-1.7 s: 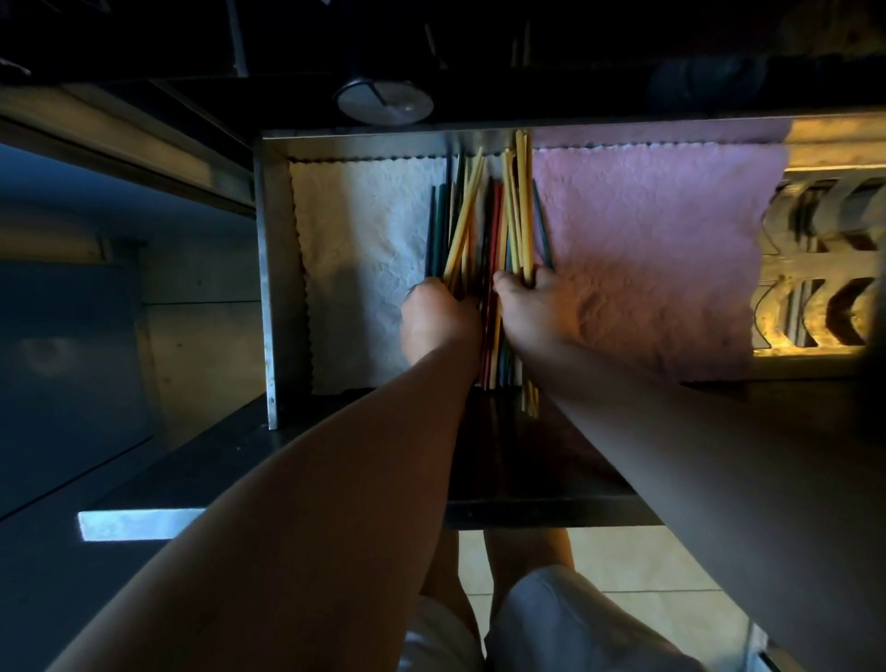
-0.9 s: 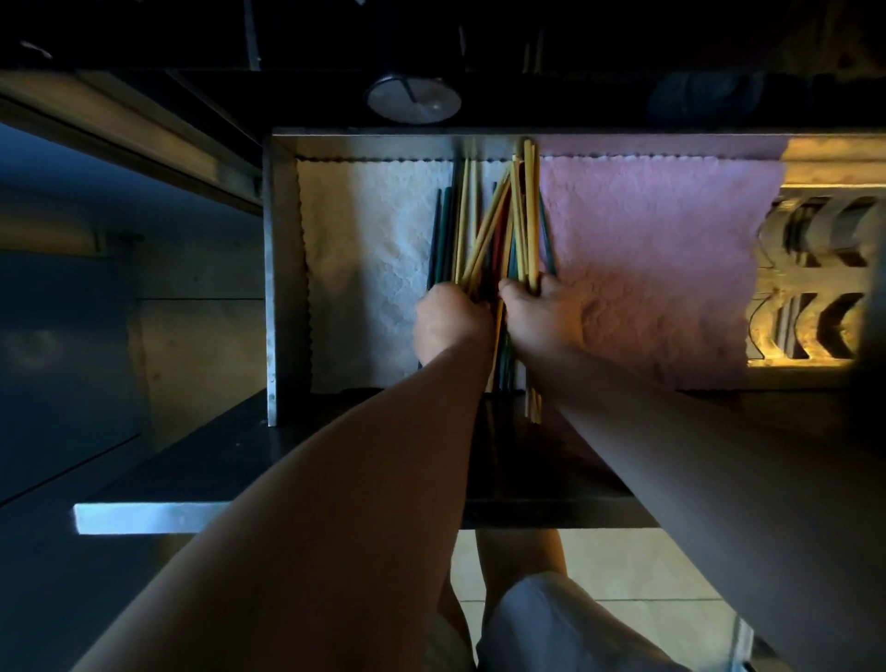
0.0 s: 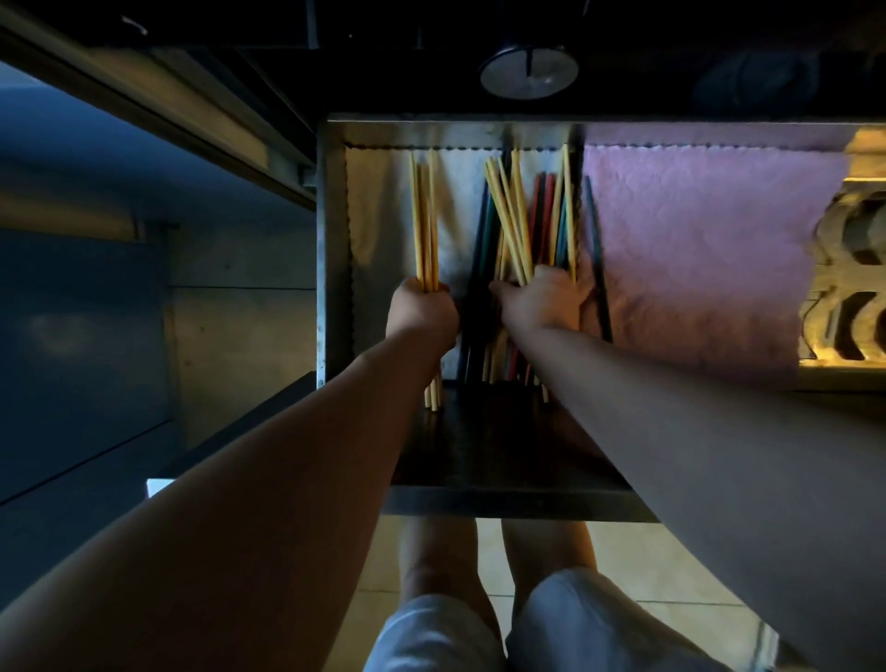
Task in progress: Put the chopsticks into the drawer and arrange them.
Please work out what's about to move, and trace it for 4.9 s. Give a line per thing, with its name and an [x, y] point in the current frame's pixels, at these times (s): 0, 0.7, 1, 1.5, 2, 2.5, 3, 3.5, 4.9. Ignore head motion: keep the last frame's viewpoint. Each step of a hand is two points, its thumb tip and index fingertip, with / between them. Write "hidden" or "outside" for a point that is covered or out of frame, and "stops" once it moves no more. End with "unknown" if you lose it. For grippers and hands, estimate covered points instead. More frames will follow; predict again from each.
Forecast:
bunch of bamboo chopsticks: [429, 281] [489, 282] [504, 273] [529, 278] [540, 277] [477, 273] [473, 271] [527, 273] [391, 274]
bunch of bamboo chopsticks: [525, 277] [572, 267] [601, 263] [641, 267] [632, 281] [599, 275] [611, 268] [648, 270] [488, 265]
left hand: [441, 293]/[450, 290] [506, 289]/[492, 295] [519, 298]/[508, 298] [540, 284]/[530, 289] [564, 287]/[544, 302] [487, 280]/[486, 294] [485, 270]/[480, 286] [543, 269]/[535, 282] [412, 278]/[404, 291]
right hand: [492, 278]/[516, 284] [552, 275]/[556, 297] [561, 253]/[561, 279] [620, 252]/[602, 280] [593, 275]/[609, 292] [566, 274]/[586, 272] [582, 267]/[590, 280] [610, 267]/[620, 290] [455, 260]/[448, 292]

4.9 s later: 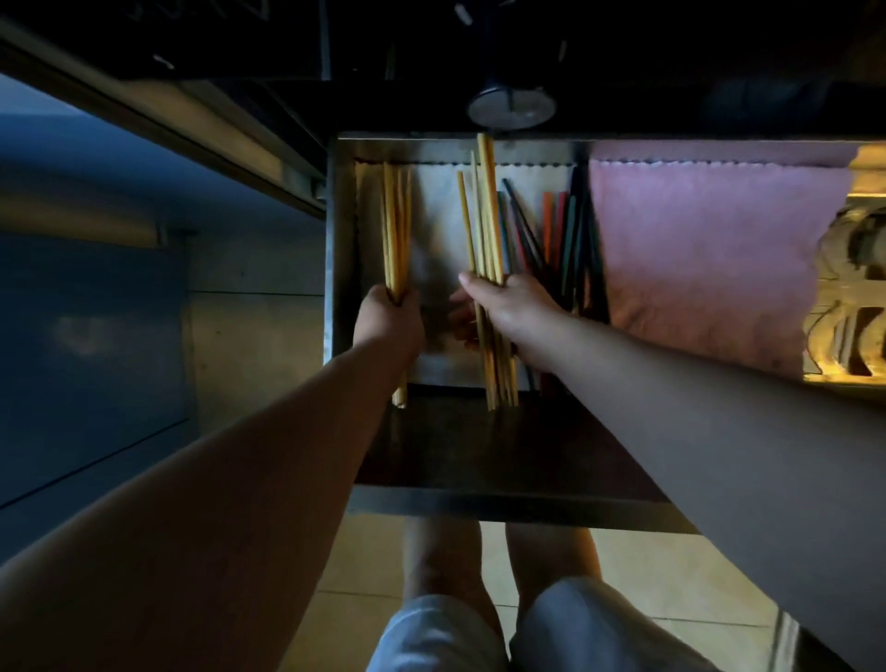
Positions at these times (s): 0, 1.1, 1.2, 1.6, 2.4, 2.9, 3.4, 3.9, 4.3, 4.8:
bunch of bamboo chopsticks: [397, 284] [393, 274] [391, 273] [385, 273] stops
bunch of bamboo chopsticks: [490, 277] [434, 275] [433, 276] [435, 276] [431, 277] [432, 275] [432, 274] [421, 273] stops
left hand: [417, 288]/[410, 300] [406, 335]/[403, 271] [413, 333]/[410, 274] [424, 310]/[408, 278] [471, 302]/[463, 272] [451, 329]/[459, 255] [416, 344]/[410, 261] [416, 339]/[404, 268] [418, 344]/[404, 266] [421, 338]/[432, 255]
right hand: [458, 271]/[451, 302] [454, 285]/[452, 265] [455, 286]/[453, 266] [460, 289]/[461, 269] [479, 274]/[463, 288] [491, 284]/[466, 279] [459, 273]/[454, 259] [443, 261]/[442, 240] [435, 252]/[442, 232] [444, 245]/[447, 227]

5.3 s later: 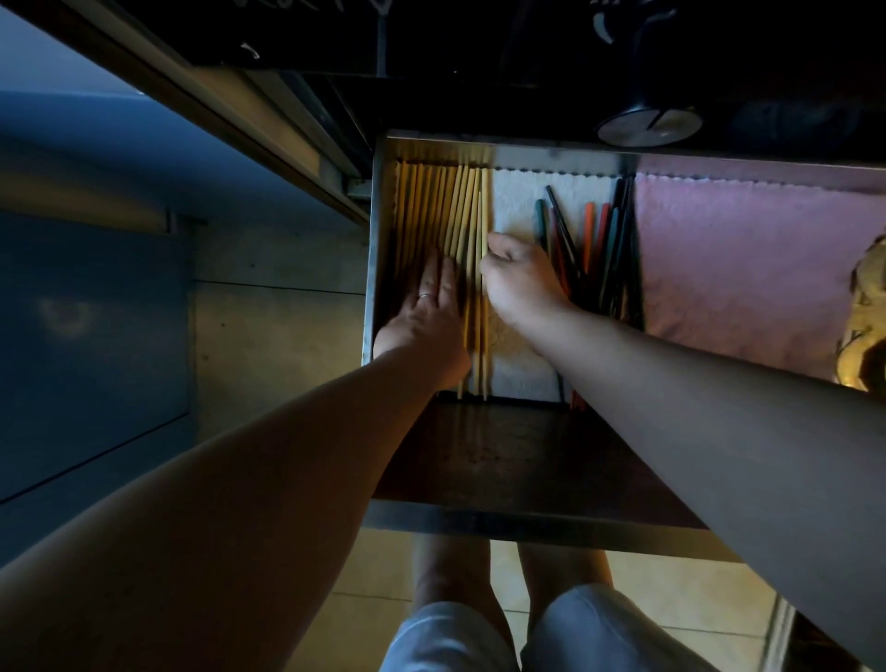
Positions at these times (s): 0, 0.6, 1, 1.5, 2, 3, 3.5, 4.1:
left hand: [455, 336]/[443, 253] [460, 342]/[476, 261] [444, 347]/[456, 266] [446, 367]/[448, 280] [477, 339]/[526, 282] [442, 344]/[463, 269] [473, 341]/[493, 288] [571, 324]/[552, 326]
right hand: [484, 255]/[486, 231] [496, 255]/[484, 240] [479, 272]/[477, 265] [466, 278]/[487, 273] [525, 278]/[531, 281] [484, 277]/[476, 282] [551, 301]/[536, 293] [642, 322]/[630, 303]

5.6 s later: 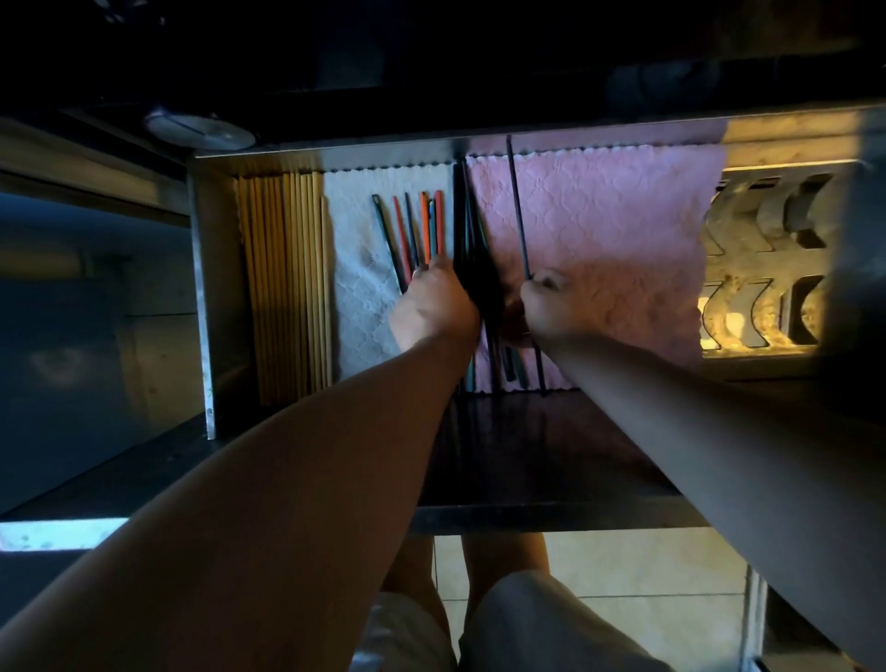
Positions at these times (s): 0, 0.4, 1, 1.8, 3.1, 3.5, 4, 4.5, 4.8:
bunch of black chopsticks: hidden [437, 261] [441, 276] [399, 292] [340, 287] stops
bunch of black chopsticks: hidden hidden [506, 277] [486, 272] [390, 282] [356, 283] stops
left hand: [440, 283]/[440, 264] [442, 263]/[440, 270] [452, 271]/[447, 281] [390, 284]/[399, 289] [349, 311]/[340, 287] [328, 309]/[319, 273] [324, 345]/[329, 262] [334, 349]/[343, 277] [377, 339]/[388, 281]

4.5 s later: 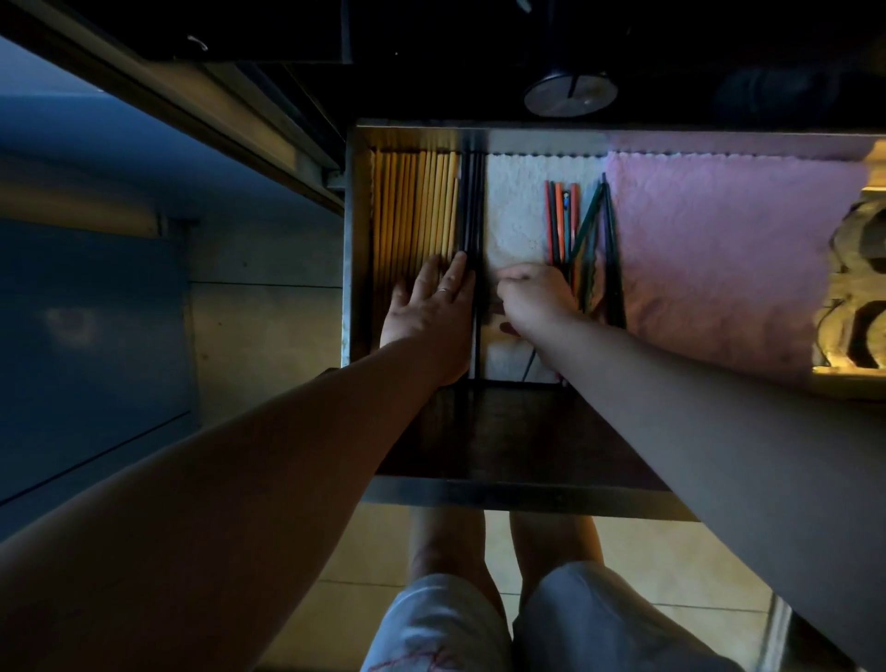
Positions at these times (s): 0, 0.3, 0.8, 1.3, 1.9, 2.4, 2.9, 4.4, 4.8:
bunch of green and blue chopsticks: [566, 272] [566, 272] [567, 271] [534, 281] [544, 280] [520, 282] [525, 281] [530, 267] [514, 269]
bunch of green and blue chopsticks: [613, 272] [613, 272] [616, 278] [626, 282] [639, 281] [664, 273] [644, 273] [649, 276] [619, 270]
left hand: [452, 330]/[471, 260] [503, 324]/[518, 268] [563, 301]/[541, 293] [541, 305]/[533, 302] [552, 298]/[542, 307] [539, 286]/[535, 287] [559, 287]/[553, 295] [539, 262]/[535, 271] [522, 254]/[528, 258]
right hand: [503, 286]/[489, 285] [551, 276]/[534, 268] [593, 296]/[585, 287] [618, 283]/[633, 270] [628, 279]/[626, 286] [657, 260]/[652, 264] [598, 258]/[610, 263] [623, 255]/[629, 282] [579, 266]/[580, 264]

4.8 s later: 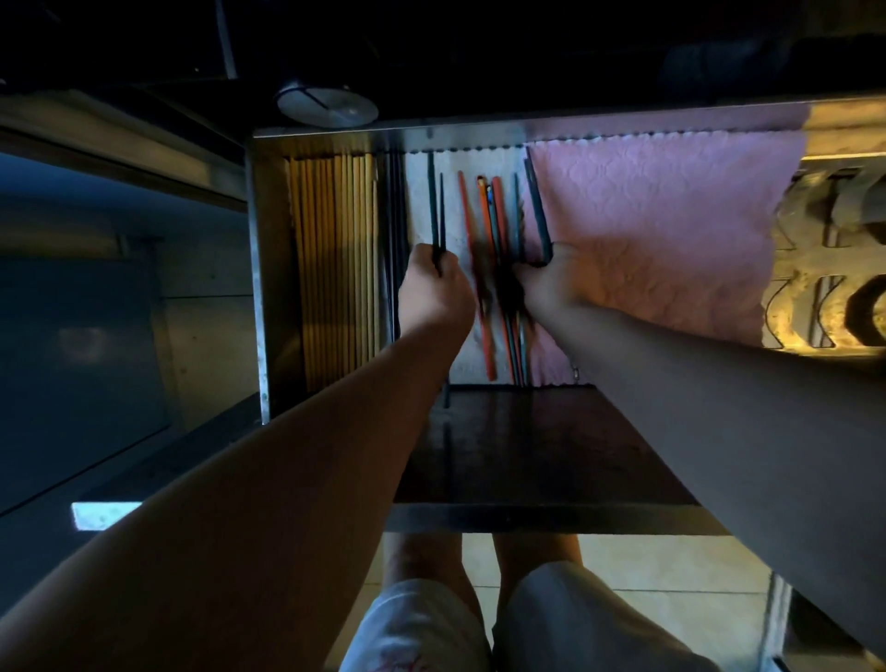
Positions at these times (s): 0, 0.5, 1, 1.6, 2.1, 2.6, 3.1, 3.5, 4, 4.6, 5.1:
bunch of green and blue chopsticks: [439, 270] [488, 271] [495, 262] [488, 257] [465, 270] [471, 271] [501, 271] [498, 276] [420, 282] stops
bunch of green and blue chopsticks: [551, 263] [570, 256] [582, 249] [583, 253] [591, 268] [593, 272] [606, 267] [609, 271] [487, 284] [468, 271] [465, 272]
bunch of red and orange chopsticks: [496, 277] [496, 277] [496, 277] [496, 277] [496, 277] [491, 277] [520, 276] [559, 269] stops
left hand: [441, 256]/[451, 258] [507, 269]/[498, 264] [497, 265]/[489, 249] [494, 236]/[485, 251] [476, 251]/[465, 272] [498, 278]/[476, 281] [537, 261]/[518, 282] [521, 249]/[518, 281] [433, 281]/[432, 273] [420, 297]/[410, 272] [418, 329]/[427, 249]
right hand: [508, 262]/[514, 259] [552, 252]/[560, 256] [566, 230]/[568, 260] [573, 221]/[558, 260] [569, 244]/[562, 267] [571, 244]/[559, 268] [587, 241]/[574, 259] [593, 238]/[569, 273] [467, 292]/[470, 282] [457, 273]/[462, 273] [468, 273]/[476, 264]

